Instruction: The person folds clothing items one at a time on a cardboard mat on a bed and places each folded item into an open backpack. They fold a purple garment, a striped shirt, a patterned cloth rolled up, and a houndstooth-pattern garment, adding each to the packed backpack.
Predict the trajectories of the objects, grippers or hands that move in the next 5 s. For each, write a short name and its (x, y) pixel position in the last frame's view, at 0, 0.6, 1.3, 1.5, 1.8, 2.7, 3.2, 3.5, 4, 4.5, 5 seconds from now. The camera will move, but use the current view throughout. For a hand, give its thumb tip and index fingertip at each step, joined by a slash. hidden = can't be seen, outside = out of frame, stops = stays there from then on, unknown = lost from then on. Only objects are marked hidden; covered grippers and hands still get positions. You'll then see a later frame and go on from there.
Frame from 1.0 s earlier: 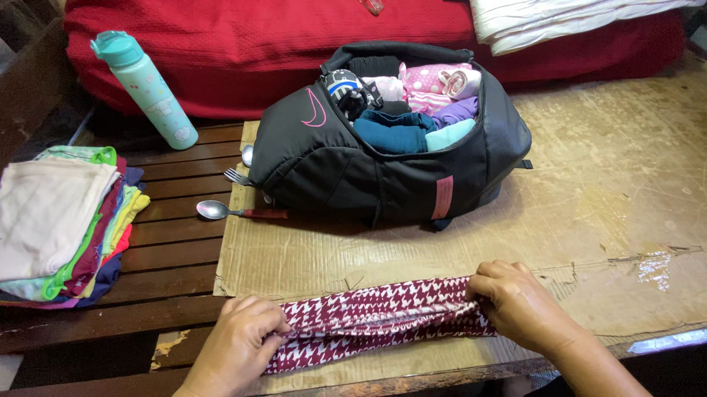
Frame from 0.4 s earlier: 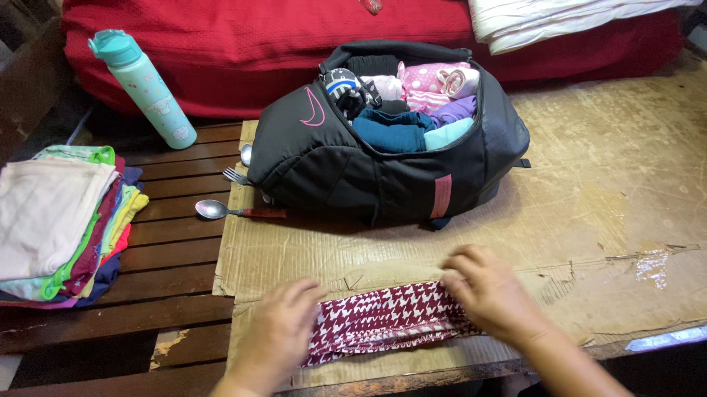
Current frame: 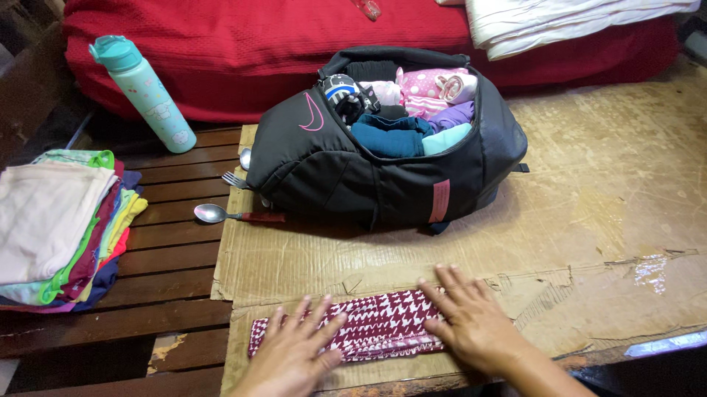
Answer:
maroon and white houndstooth garment: (376, 328) (374, 312) (354, 279) (351, 277) (351, 276) (364, 272) (363, 273) (365, 272) (356, 275) (364, 275) (364, 275)
left hand: (337, 350)/(341, 311) (288, 317)/(286, 311) (276, 281)/(250, 262) (276, 283)/(255, 274) (267, 282)/(259, 274) (280, 272)/(289, 267) (283, 272)/(273, 266) (289, 272)/(277, 282) (273, 271)/(262, 262) (300, 264)/(297, 266) (309, 269)/(285, 270)
right hand: (426, 318)/(422, 275) (457, 290)/(465, 276) (432, 258)/(441, 232) (432, 257)/(443, 232) (431, 256)/(444, 232) (429, 253)/(439, 231) (430, 254)/(441, 233) (430, 253)/(442, 230) (413, 258)/(418, 233) (408, 260)/(413, 238) (409, 261)/(414, 239)

